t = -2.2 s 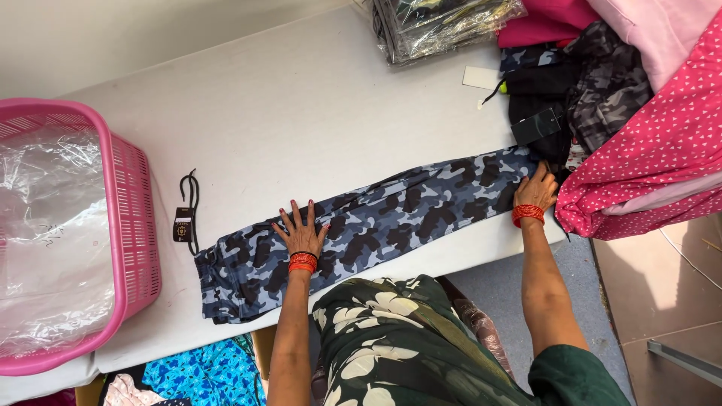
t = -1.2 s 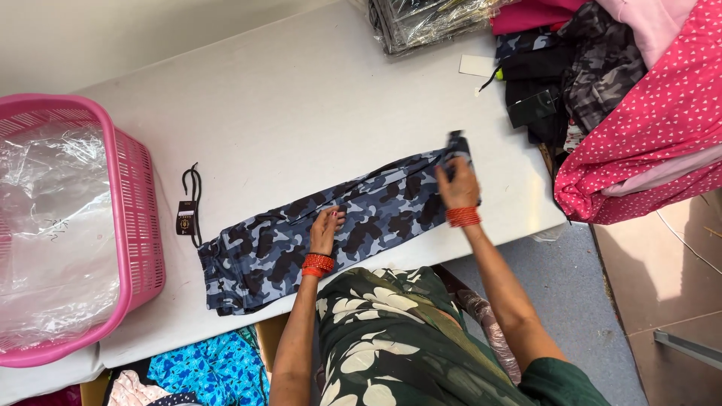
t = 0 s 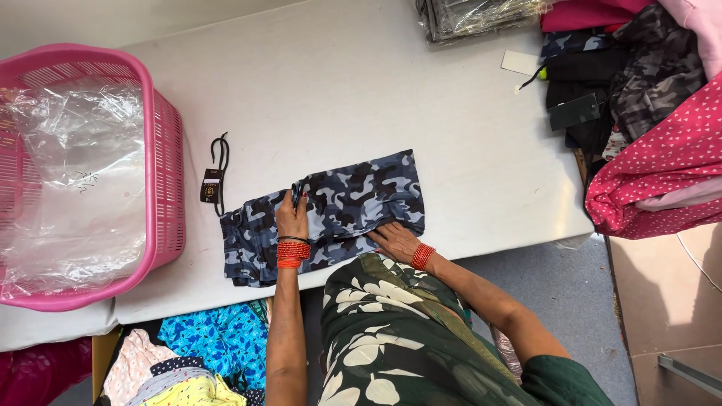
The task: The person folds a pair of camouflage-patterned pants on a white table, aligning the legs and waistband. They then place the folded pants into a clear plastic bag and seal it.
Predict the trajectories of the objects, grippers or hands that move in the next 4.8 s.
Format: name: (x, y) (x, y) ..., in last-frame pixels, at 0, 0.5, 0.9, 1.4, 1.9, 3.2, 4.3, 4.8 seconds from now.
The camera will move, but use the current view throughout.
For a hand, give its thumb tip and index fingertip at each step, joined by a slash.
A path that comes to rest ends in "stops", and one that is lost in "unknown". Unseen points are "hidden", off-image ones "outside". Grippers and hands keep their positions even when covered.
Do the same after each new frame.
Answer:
blue camouflage pants: (324, 218) (318, 219) (314, 223) (312, 221) (313, 223) (317, 223) (377, 200) (379, 198)
left hand: (303, 193)/(300, 199) (275, 211)/(272, 212) (257, 228)/(252, 220) (253, 235)/(254, 215) (254, 248)/(249, 218) (267, 241)/(230, 245) (350, 198)/(339, 173) (352, 194)/(341, 173)
right hand: (374, 248)/(370, 228) (387, 230)/(384, 207) (386, 230)/(385, 200) (386, 197)/(385, 186) (382, 190)/(384, 185) (391, 182)/(406, 176) (444, 158)/(443, 137) (449, 166)/(441, 152)

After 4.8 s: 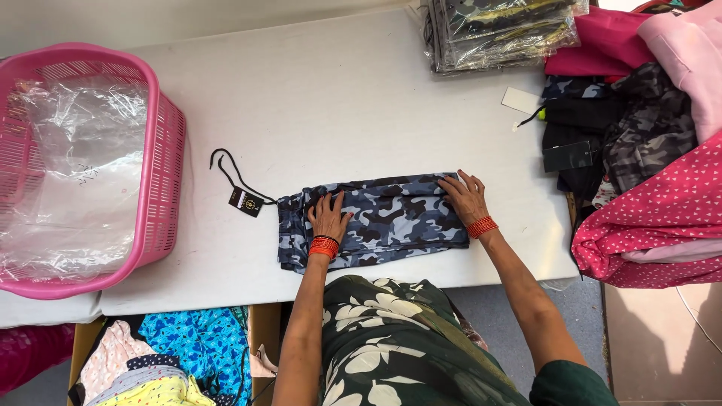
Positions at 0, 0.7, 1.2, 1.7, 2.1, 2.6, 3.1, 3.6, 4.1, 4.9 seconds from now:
left hand: (349, 214)/(340, 192) (336, 204)/(334, 202) (336, 203)/(330, 201) (371, 228)/(354, 201) (355, 204)/(348, 196) (359, 212)/(358, 204) (349, 209)/(342, 195) (363, 238)/(353, 213) (358, 256)/(354, 232) (332, 260)/(335, 249)
right hand: (446, 196)/(440, 181) (437, 171)/(445, 171) (438, 169)/(442, 161) (425, 199)/(440, 173) (427, 200)/(442, 175) (397, 203)/(398, 196) (395, 195)/(396, 187) (390, 223)/(385, 198) (385, 233)/(378, 208) (432, 247)/(434, 239)

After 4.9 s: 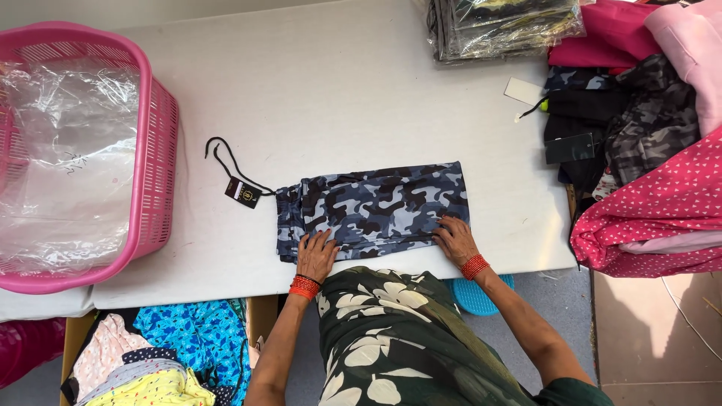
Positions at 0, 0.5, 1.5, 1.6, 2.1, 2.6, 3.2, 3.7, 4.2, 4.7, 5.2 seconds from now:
blue camouflage pants: (373, 212) (376, 210) (374, 210) (374, 210) (373, 212) (378, 215) (416, 207) (390, 203) stops
left hand: (333, 252)/(335, 240) (327, 246)/(332, 239) (362, 212)/(361, 193) (375, 211)/(372, 187) (340, 208)/(329, 188) (387, 206)/(374, 187) (416, 195)/(429, 188) (413, 229)/(427, 237) (380, 244)/(388, 248) (363, 198)/(352, 179) (349, 201)/(352, 181)
right hand: (433, 239)/(435, 230) (469, 234)/(467, 224) (454, 213)/(455, 191) (436, 204)/(442, 179) (452, 187)/(472, 171) (453, 192)/(457, 193) (491, 173)/(495, 168) (362, 194)/(372, 182) (391, 202)/(392, 189) (398, 243)/(400, 213) (395, 244)/(391, 218)

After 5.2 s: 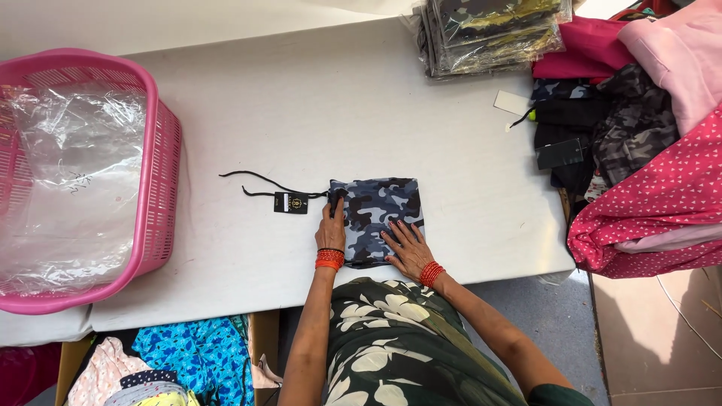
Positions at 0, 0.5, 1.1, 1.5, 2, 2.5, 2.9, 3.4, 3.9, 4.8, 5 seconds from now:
blue camouflage pants: (377, 220) (372, 220) (376, 231) (375, 197) (310, 137) (353, 185) (352, 191) (363, 197) stops
left hand: (339, 216)/(341, 197) (371, 209)/(361, 183) (348, 232)/(319, 221) (341, 198)/(338, 195) (334, 160)/(318, 150) (386, 221)/(388, 183) (392, 218)/(380, 196) (324, 212)/(305, 204) (339, 226)/(326, 222) (324, 220)/(314, 205) (324, 219)/(314, 205)
right hand: (385, 256)/(381, 231) (386, 202)/(397, 172) (404, 241)/(428, 217) (416, 197)/(421, 178) (414, 187)/(411, 176) (417, 198)/(409, 199) (389, 183)/(391, 178) (395, 206)/(409, 194) (399, 190)/(405, 173) (395, 148)/(394, 136) (411, 194)/(388, 185)

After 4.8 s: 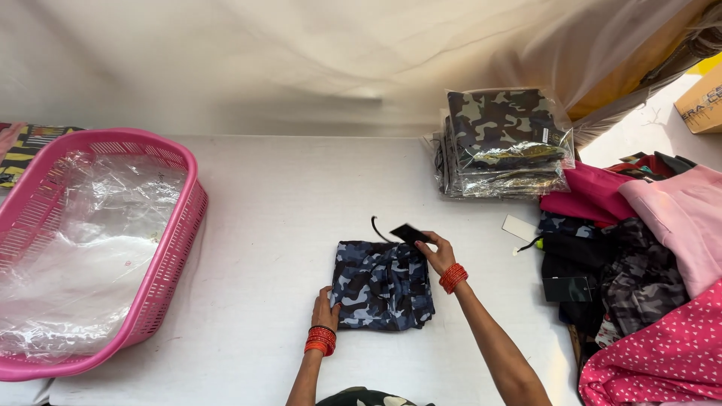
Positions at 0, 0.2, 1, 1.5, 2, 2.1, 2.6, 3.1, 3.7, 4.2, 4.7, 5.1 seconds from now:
blue camouflage pants: (382, 284) (380, 283) (380, 288) (380, 288) (380, 288) (380, 288) (380, 288) (380, 288) (385, 284) (441, 295) stops
clear plastic bag: hidden hidden hidden hidden hidden hidden hidden (76, 275) (320, 267) (344, 278) (302, 275) (304, 279)
left hand: (337, 304)/(330, 287) (337, 302)/(329, 287) (184, 258)/(180, 250) (136, 298)/(127, 281) (119, 283)/(111, 282) (127, 300)/(105, 287) (127, 325)/(117, 316) (117, 308)/(120, 301) (344, 293)/(353, 290) (346, 331)/(358, 321) (352, 282)/(350, 271) (350, 323)/(351, 300)
right hand: (417, 245)/(417, 234) (427, 293)/(406, 281) (412, 295)/(422, 271) (409, 294)/(419, 273) (413, 293)/(422, 270) (414, 294)/(424, 271) (417, 296)/(430, 275) (415, 299)/(428, 279) (408, 284)/(432, 274) (468, 308)/(486, 302) (371, 325)/(381, 292) (362, 304)/(357, 281)

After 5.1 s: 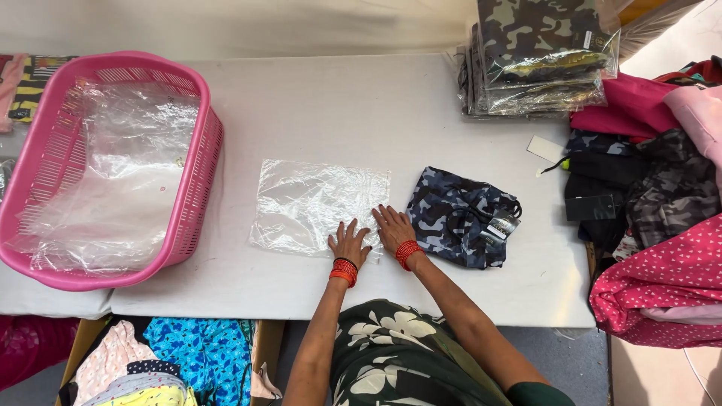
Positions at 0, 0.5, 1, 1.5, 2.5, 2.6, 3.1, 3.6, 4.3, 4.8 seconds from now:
blue camouflage pants: (461, 218) (461, 218) (461, 218) (461, 218) (458, 218) (457, 220) (455, 218) (457, 212) (414, 222) (412, 228)
clear plastic bag: (320, 209) (324, 202) (314, 196) (326, 185) (330, 205) (329, 206) (331, 219) (326, 222) (331, 221) (322, 220)
left hand: (367, 249)/(367, 228) (379, 262)/(365, 222) (338, 210)/(348, 214) (380, 202)/(376, 186) (365, 244)/(376, 221) (364, 243)/(374, 224) (368, 244)/(375, 221) (367, 246)/(375, 220) (381, 248)/(381, 244) (359, 240)/(357, 211)
right hand: (378, 231)/(372, 210) (390, 239)/(373, 223) (371, 240)/(361, 217) (391, 223)/(382, 231) (476, 216)/(524, 209) (485, 222)/(531, 221) (480, 230)/(486, 224) (487, 221)/(491, 198) (444, 242)/(448, 229) (446, 252)/(452, 232)

